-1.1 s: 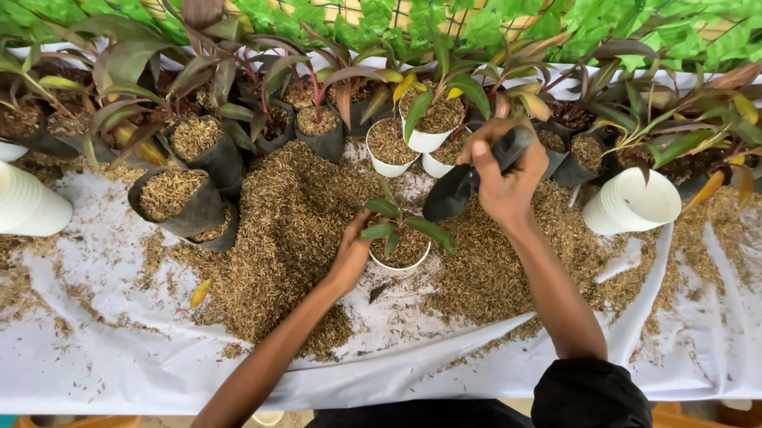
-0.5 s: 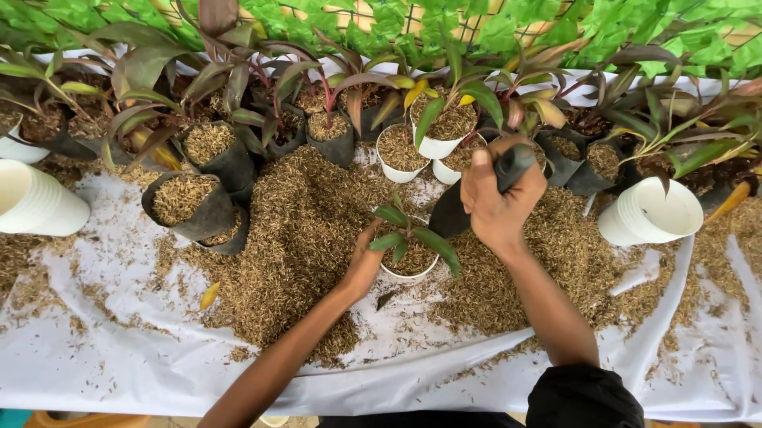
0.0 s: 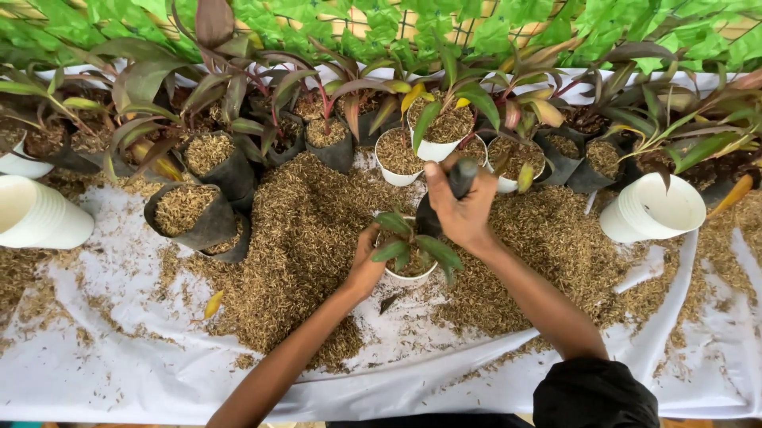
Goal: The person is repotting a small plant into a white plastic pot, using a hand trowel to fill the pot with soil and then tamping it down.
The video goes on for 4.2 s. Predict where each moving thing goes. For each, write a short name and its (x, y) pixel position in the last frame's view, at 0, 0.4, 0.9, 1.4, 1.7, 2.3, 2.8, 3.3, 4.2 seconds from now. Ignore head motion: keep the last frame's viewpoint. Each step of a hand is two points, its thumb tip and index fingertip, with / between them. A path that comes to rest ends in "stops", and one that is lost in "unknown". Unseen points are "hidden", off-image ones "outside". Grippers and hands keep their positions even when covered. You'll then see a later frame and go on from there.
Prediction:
black hand trowel: (444, 197) (442, 197) (425, 197) (425, 189) (415, 196) (423, 193) (436, 188) (432, 206) (452, 217)
left hand: (405, 235)/(407, 220) (392, 231)/(403, 221) (391, 226)/(407, 230) (387, 236)/(397, 227) (385, 235)/(401, 220) (387, 227)/(407, 229) (390, 224)/(407, 238) (393, 244)/(405, 232) (397, 245)/(404, 226)
right hand: (434, 168)/(431, 189) (432, 164)/(431, 192) (405, 167)/(415, 197) (408, 154)/(416, 183) (394, 166)/(406, 194) (405, 162)/(414, 190) (422, 151)/(423, 177) (412, 177)/(423, 208) (437, 185)/(444, 217)

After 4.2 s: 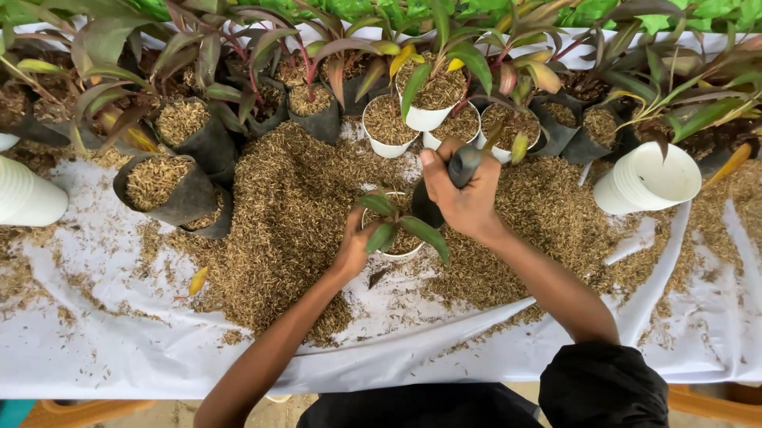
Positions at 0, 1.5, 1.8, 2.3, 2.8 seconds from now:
black hand trowel: (441, 188) (488, 164) (500, 206) (511, 219) (418, 180)
white plastic pot with small green plant: (396, 231) (396, 232) (392, 246) (389, 259) (373, 268)
left hand: (385, 219)/(394, 199) (385, 211)/(392, 201) (374, 218)/(382, 209) (366, 234)/(369, 241) (337, 264)/(341, 275)
right hand: (425, 155)/(432, 188) (519, 136)/(503, 154) (519, 184)/(503, 204) (525, 226)/(523, 210) (435, 192)/(430, 177)

